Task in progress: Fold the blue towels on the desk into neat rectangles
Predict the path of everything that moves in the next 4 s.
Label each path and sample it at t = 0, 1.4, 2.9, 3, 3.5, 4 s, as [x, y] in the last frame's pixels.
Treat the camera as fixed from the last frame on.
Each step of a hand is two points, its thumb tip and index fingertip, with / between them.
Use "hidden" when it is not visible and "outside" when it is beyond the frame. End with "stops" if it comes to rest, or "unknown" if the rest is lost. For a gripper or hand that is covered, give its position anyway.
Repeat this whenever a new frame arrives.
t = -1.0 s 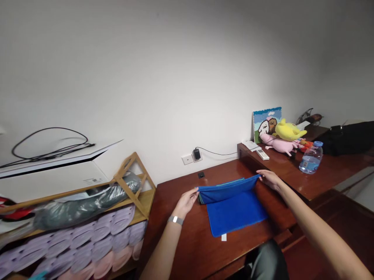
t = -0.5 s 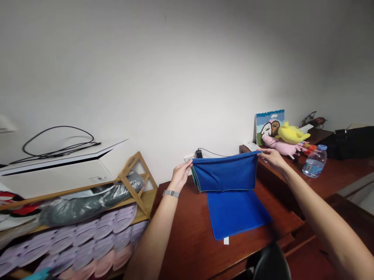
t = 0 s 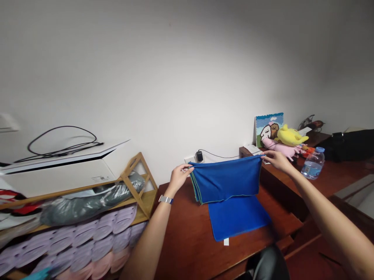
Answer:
blue towel with green trim: [226, 180] [226, 179] [235, 206] [235, 199] [235, 198] [242, 222]
left hand: [194, 168]/[192, 167] [194, 165]/[194, 163] [213, 221]/[216, 220] [211, 199]/[211, 199] [209, 216]/[210, 212] [226, 265]/[227, 252]
right hand: [260, 157]/[259, 156] [256, 156]/[255, 156] [271, 204]/[268, 204] [266, 188]/[264, 189] [278, 195]/[275, 191] [283, 234]/[282, 232]

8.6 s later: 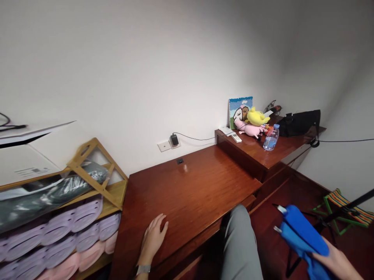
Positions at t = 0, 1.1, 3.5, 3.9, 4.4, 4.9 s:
long blue towel: hidden hidden [173, 234] [192, 231] [210, 210] [226, 215]
left hand: [165, 222]/[165, 216] [144, 231]/[147, 220] [153, 246]/[142, 243] [165, 243]/[168, 238] [151, 248]/[147, 253] [166, 258]/[166, 247]

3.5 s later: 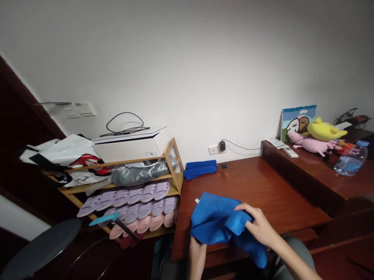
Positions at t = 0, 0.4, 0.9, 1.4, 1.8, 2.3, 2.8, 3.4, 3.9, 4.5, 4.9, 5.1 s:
long blue towel: [225, 224] [245, 227] [266, 214] [281, 227] [282, 219] [257, 204] [237, 196] [235, 201] [235, 213] stops
left hand: [205, 227]/[197, 221] [215, 230]/[217, 226] [206, 227]/[203, 230] [214, 244]/[214, 234] [210, 234]/[208, 235] [171, 206]/[167, 205] [177, 178]/[175, 178] [185, 228]/[187, 226] [184, 251]/[186, 247] [191, 207]/[193, 203] [194, 202]/[193, 194] [195, 202]/[192, 194]
right hand: [239, 217]/[233, 214] [267, 205]/[261, 208] [318, 172]/[308, 168] [306, 179]/[308, 180] [331, 172]/[332, 170] [365, 162]/[366, 158] [305, 155]/[306, 156] [293, 202]/[294, 203] [298, 212]/[294, 211] [261, 203]/[258, 200] [234, 200]/[233, 195] [216, 199]/[215, 192]

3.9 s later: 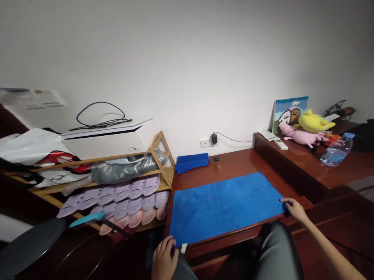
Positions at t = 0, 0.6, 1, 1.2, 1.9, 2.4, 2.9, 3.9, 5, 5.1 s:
left hand: [174, 247]/[176, 243] [181, 203]/[183, 198] [185, 197]/[183, 190] [185, 197]/[183, 189] [184, 197]/[182, 189] [185, 196]/[182, 189] [185, 197]/[182, 189] [185, 197]/[182, 190] [184, 195]/[180, 188] [183, 194]/[180, 188]
right hand: [285, 202]/[281, 202] [250, 196]/[248, 193] [225, 194]/[224, 188] [207, 194]/[206, 186] [261, 178]/[262, 172] [227, 181]/[227, 173] [232, 183]/[233, 176] [219, 184]/[219, 177] [257, 179]/[259, 174] [253, 178]/[255, 172]

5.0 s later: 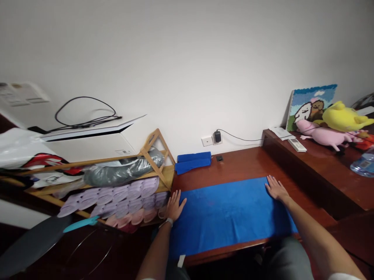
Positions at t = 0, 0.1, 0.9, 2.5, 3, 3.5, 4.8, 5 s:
long blue towel: [229, 214] [229, 214] [229, 214] [224, 198] [225, 203] [211, 225] [197, 230] [192, 232]
left hand: [184, 197]/[180, 189] [182, 197]/[180, 189] [194, 225]/[192, 211] unknown
right hand: [266, 183]/[268, 176] [262, 183]/[263, 175] [263, 209]/[263, 198] [270, 178]/[269, 179] [271, 175]/[270, 174] [258, 172]/[256, 174] [177, 203]/[173, 204] [173, 202]/[171, 202]

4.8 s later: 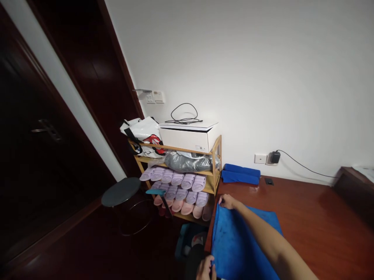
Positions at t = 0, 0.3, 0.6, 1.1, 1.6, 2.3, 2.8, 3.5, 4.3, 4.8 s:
long blue towel: [241, 245] [240, 244] [247, 244] [250, 242] outside outside [281, 251] [269, 241] [270, 252] [270, 252]
right hand: [222, 205]/[218, 205] [222, 203]/[220, 202] [234, 199]/[232, 198] [302, 213]/[291, 210] outside outside [299, 205]/[292, 198] [292, 239]/[290, 224] [288, 229]/[291, 219] [290, 228]/[291, 219]

